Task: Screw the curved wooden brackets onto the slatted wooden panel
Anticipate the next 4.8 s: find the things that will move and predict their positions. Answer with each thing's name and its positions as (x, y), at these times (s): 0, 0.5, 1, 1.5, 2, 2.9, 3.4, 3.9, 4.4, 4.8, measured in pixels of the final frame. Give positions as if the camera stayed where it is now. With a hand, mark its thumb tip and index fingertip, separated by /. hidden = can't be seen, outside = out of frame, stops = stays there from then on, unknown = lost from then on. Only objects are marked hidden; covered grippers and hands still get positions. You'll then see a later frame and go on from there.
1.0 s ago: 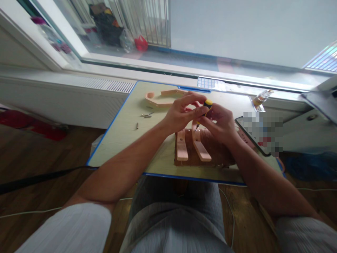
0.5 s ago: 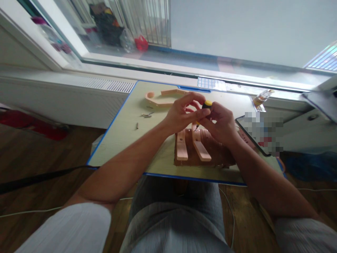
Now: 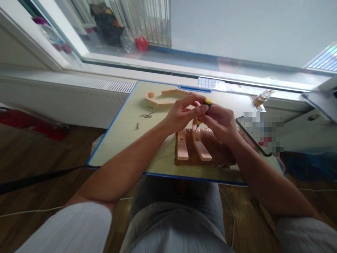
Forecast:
right hand: (198, 117)/(199, 118) (196, 116)/(209, 119) (195, 117)/(202, 118) (197, 115)/(202, 119) (196, 116)/(209, 121) (196, 118)/(208, 121) (197, 117)/(205, 118) (198, 116)/(200, 119) (197, 115)/(203, 121) (197, 118)/(205, 121)

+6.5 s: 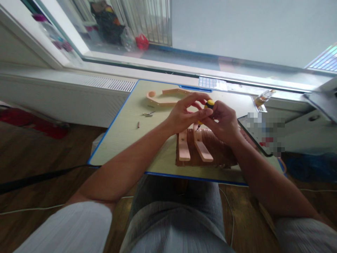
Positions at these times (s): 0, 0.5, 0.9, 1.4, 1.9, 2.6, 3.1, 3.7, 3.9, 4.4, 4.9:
right hand: (198, 116)/(211, 120) (200, 115)/(204, 119) (200, 115)/(211, 120) (200, 117)/(204, 120) (197, 117)/(210, 121) (198, 117)/(209, 122) (198, 119)/(209, 119) (199, 118)/(208, 121) (198, 118)/(210, 121) (199, 116)/(206, 121) (199, 117)/(211, 121)

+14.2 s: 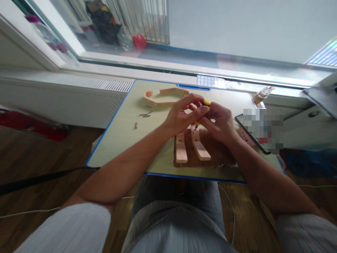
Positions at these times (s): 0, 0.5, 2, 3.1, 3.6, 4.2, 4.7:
yellow and black screwdriver: (203, 112) (201, 113) (202, 112) (221, 100) (220, 104) (223, 104) (234, 97)
small metal screw: (136, 126) (136, 126) (136, 126) (136, 126) hidden hidden (196, 135)
left hand: (210, 111)/(206, 105) (208, 108)/(205, 104) (207, 107)/(207, 104) (193, 95)/(198, 99) (142, 101)/(143, 99) (142, 123)/(139, 126) (195, 133)/(197, 134)
right hand: (195, 115)/(206, 121) (197, 115)/(200, 121) (194, 117)/(207, 123) (210, 104)/(211, 105) (210, 108)/(212, 107) (213, 104)/(217, 106) (223, 99)/(227, 101)

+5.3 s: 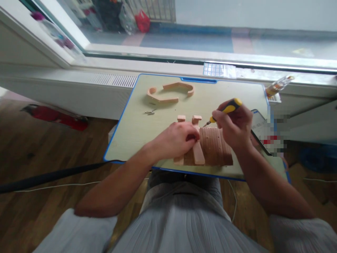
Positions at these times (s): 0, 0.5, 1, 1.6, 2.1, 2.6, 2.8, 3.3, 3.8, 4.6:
yellow and black screwdriver: (224, 112) (224, 126) (217, 127) (216, 128) (202, 125) stops
right hand: (214, 113)/(218, 115) (216, 124)/(221, 127) (208, 129)/(211, 129) (206, 131)/(209, 130) (193, 133)/(202, 134) (194, 133)/(201, 134) (194, 133)/(201, 134) (193, 134)/(203, 136) stops

